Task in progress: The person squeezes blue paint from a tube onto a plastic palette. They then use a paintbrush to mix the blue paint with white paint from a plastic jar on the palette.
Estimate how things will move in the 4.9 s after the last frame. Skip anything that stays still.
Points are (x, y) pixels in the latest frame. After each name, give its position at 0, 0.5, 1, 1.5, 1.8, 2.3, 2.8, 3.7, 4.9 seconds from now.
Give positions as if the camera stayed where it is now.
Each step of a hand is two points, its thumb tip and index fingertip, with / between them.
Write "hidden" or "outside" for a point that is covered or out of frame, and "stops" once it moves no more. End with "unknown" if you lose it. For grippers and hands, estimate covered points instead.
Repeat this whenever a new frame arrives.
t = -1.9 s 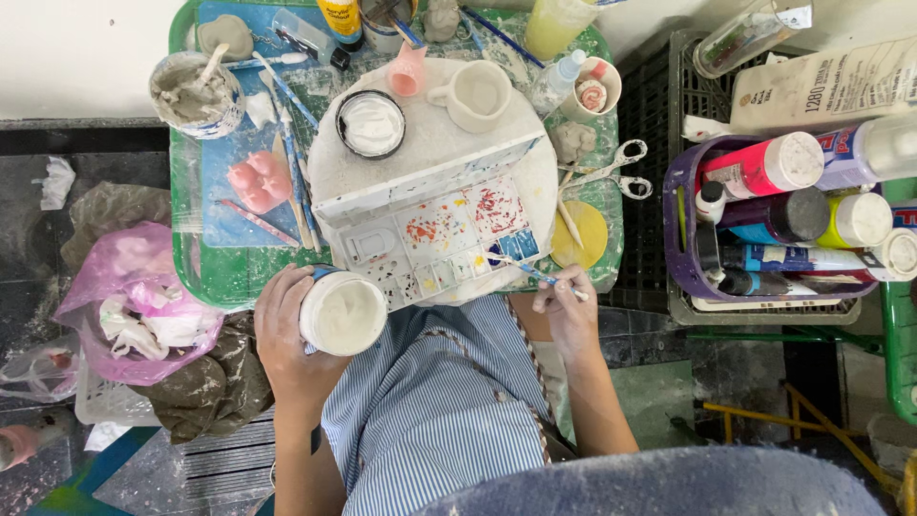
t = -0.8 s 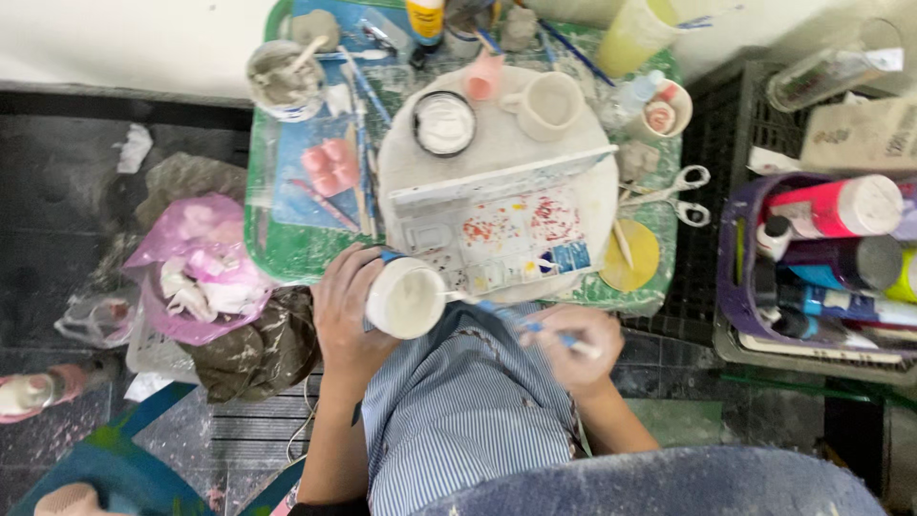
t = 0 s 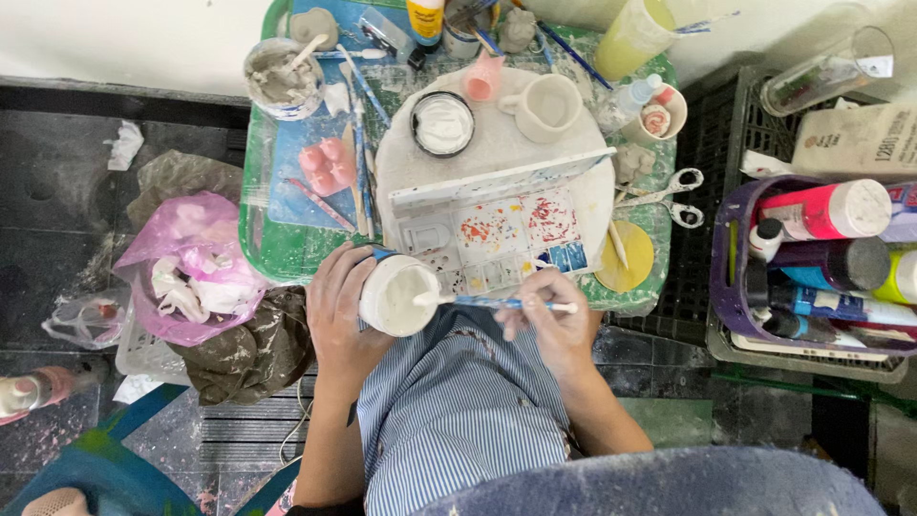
blue-handled paintbrush: (496, 302) (571, 288) (576, 287) (577, 289) (579, 289) (513, 320) (459, 327) (588, 297) (591, 285)
right hand: (528, 292)/(524, 295) (591, 299)/(592, 297) (595, 297)/(596, 293) (597, 299)/(594, 296) (601, 299)/(598, 295) (536, 330)/(541, 322) (473, 332)/(473, 323) (618, 307)/(612, 301) (617, 284)/(605, 284)

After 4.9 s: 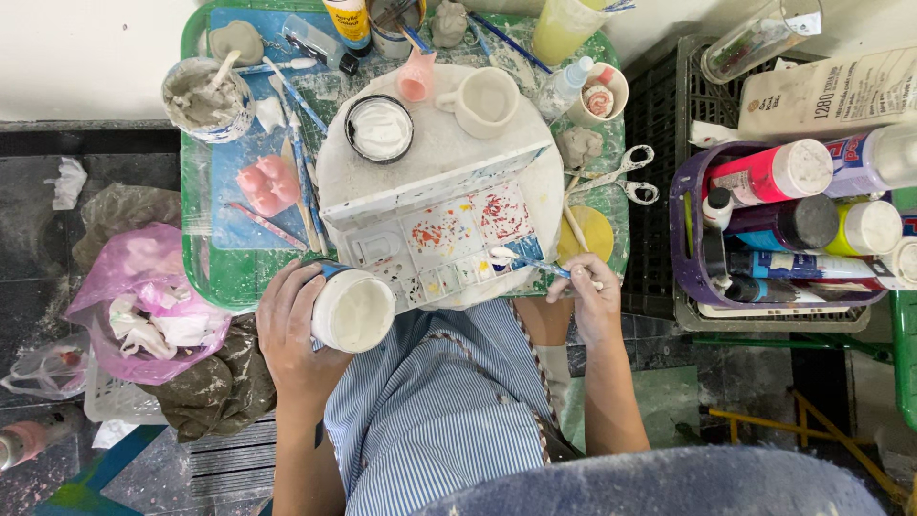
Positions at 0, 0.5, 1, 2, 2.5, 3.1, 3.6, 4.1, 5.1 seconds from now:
white paint jar: (351, 308) (350, 308) (351, 307) (349, 309) (348, 310) (348, 309) (349, 311) (342, 309) (247, 292)
blue-handled paintbrush: (553, 269) (554, 268) (541, 287) (535, 288) (535, 292) (536, 288) (516, 303) (426, 333) (565, 283)
left hand: (364, 316)/(319, 279) (365, 315)/(318, 280) (365, 315)/(319, 279) (362, 316)/(318, 280) (363, 318)/(315, 282) (362, 319)/(314, 280) (359, 318)/(317, 280) (356, 313)/(317, 285) (301, 283)/(206, 268)
right hand: (578, 265)/(567, 267) (586, 271)/(577, 267) (561, 297)/(564, 291) (552, 300)/(557, 294) (552, 300)/(552, 297) (557, 300)/(561, 300) (539, 309)/(540, 302) (444, 338)/(442, 328) (603, 289)/(591, 289)

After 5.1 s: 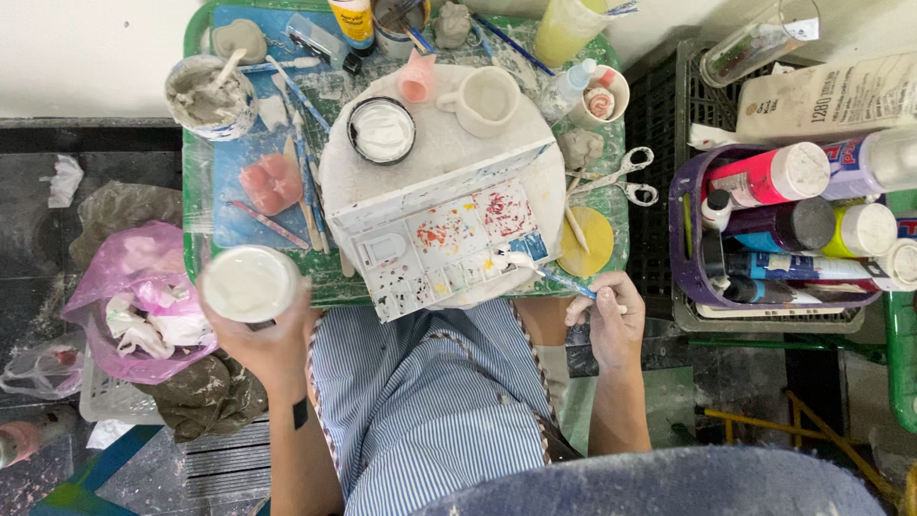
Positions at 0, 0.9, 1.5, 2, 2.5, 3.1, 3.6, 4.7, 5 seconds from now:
white paint jar: (252, 288) (238, 265) stops
blue-handled paintbrush: (567, 282) (572, 281) (572, 277) (570, 271) (564, 270) (569, 266) (563, 259) (566, 263) (575, 254)
left hand: (305, 281)/(211, 264) (376, 326)/(334, 300) (404, 316)/(374, 297) stops
right hand: (605, 288)/(593, 288) (602, 287)/(597, 283) (594, 276)/(589, 274) (587, 266)/(574, 266) (592, 262)/(579, 261) (597, 257)/(580, 259) (592, 252)/(578, 254) (601, 256)/(582, 256) (603, 251)/(582, 253)

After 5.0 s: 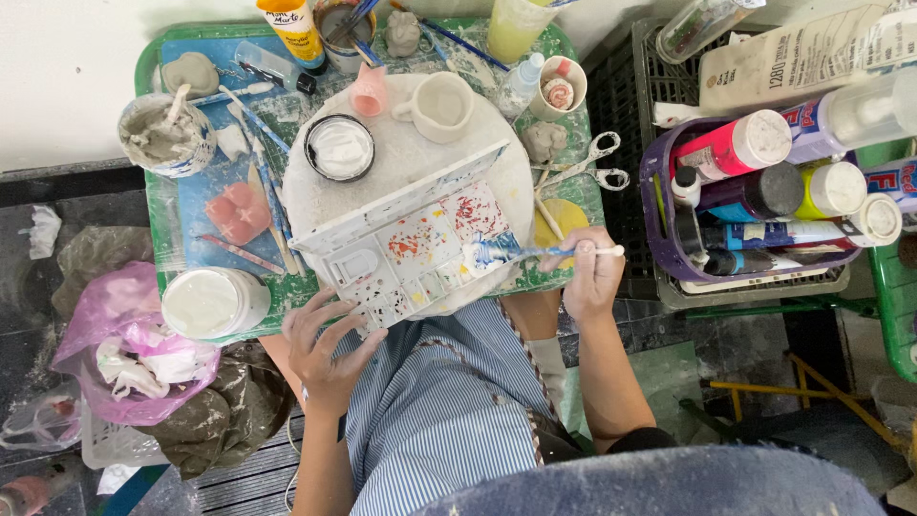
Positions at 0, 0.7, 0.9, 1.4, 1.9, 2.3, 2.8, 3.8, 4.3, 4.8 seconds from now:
blue-handled paintbrush: (555, 251) (558, 255) (560, 254) (564, 246) (553, 254) (558, 242) (554, 229) (553, 231) (558, 235) (562, 247)
right hand: (582, 245)/(562, 248) (592, 252)/(572, 251) (599, 249)/(577, 250) (601, 224)/(578, 236) (586, 238)/(565, 244) (589, 233)/(566, 237) (586, 223)/(566, 226) (588, 217)/(566, 222) (590, 222)/(564, 230) (600, 234)/(578, 236)

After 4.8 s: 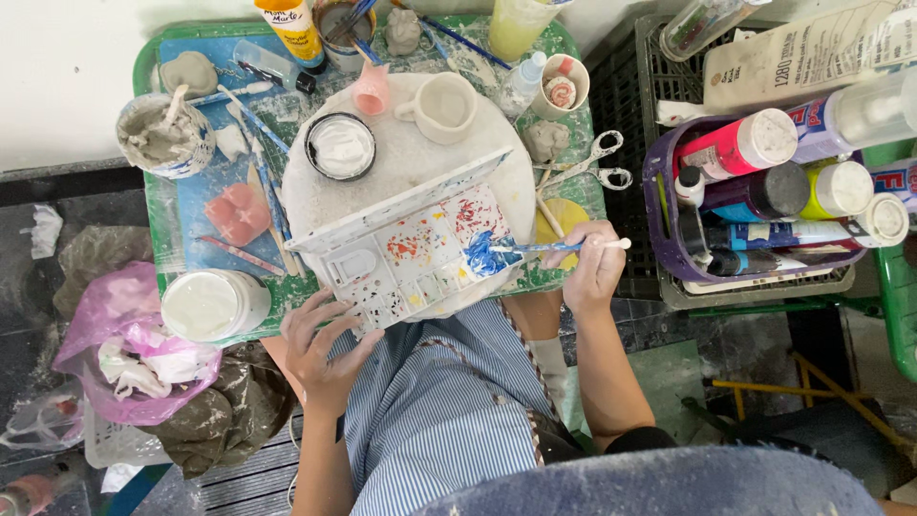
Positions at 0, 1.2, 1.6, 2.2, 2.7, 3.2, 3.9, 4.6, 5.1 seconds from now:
blue-handled paintbrush: (559, 247) (545, 242) (530, 235) (511, 211) (555, 241) (559, 241) (555, 231) (557, 230) (552, 224)
right hand: (597, 234)/(575, 236) (583, 230)/(559, 232) (558, 222)/(538, 228) (518, 176)/(510, 203) (588, 222)/(562, 233) (598, 222)/(573, 228) (588, 222)/(563, 227) (592, 216)/(566, 224) (585, 212)/(562, 219)

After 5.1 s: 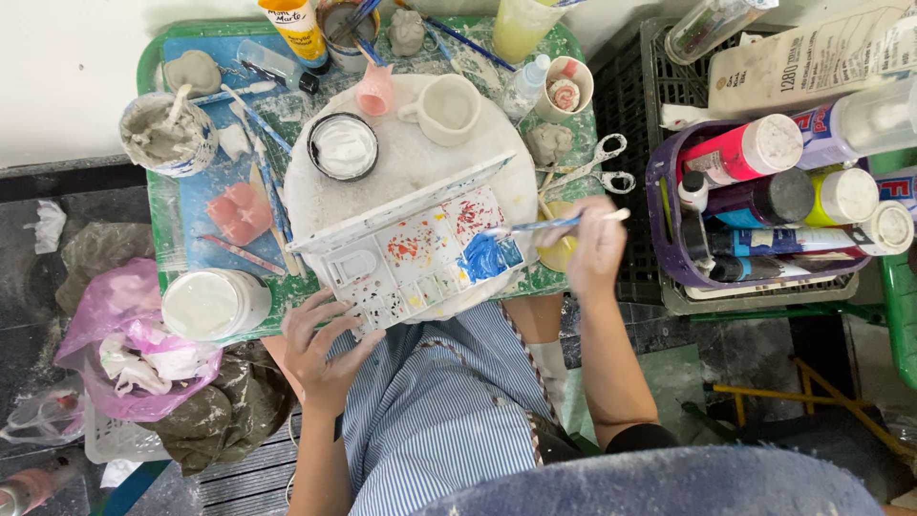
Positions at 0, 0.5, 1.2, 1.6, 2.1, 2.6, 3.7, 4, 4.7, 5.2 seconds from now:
blue-handled paintbrush: (556, 224) (540, 234) (563, 246) (561, 238) (546, 245) (550, 246) (551, 239) (547, 234) (561, 235) (561, 240)
right hand: (590, 212)/(566, 218) (578, 218)/(556, 225) (600, 229)/(573, 235) (600, 216)/(573, 228) (585, 222)/(561, 232) (587, 221)/(562, 233) (587, 204)/(561, 225) (589, 218)/(569, 224) (591, 221)/(568, 230) (599, 224)/(573, 233)

